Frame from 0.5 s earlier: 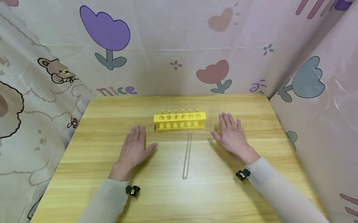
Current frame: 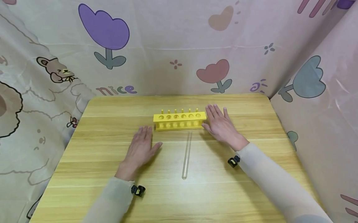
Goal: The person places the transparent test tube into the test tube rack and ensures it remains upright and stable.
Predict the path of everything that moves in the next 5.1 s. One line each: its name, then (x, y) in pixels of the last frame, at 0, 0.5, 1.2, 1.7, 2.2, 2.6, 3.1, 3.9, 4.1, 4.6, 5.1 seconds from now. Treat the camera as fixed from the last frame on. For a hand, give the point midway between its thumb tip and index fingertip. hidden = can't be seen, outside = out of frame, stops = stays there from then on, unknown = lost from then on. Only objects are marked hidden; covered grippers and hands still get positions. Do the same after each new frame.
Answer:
transparent test tube: (187, 155) (187, 155) (187, 155) (187, 155) (187, 155) (187, 156) (187, 151) (176, 135) (175, 131) (170, 120) (164, 108)
left hand: (151, 136) (156, 137) (173, 142) (183, 151) (183, 157) (183, 160) (180, 158) (172, 139) (171, 136) (166, 124) (163, 116)

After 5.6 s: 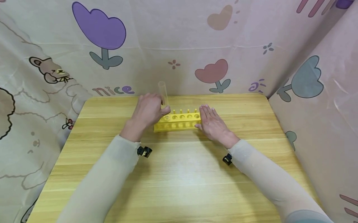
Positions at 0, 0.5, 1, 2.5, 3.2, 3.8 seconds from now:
transparent test tube: (164, 100) (164, 100) (165, 105) (167, 113) stops
left hand: (162, 107) (161, 107) (161, 110) (161, 119) stops

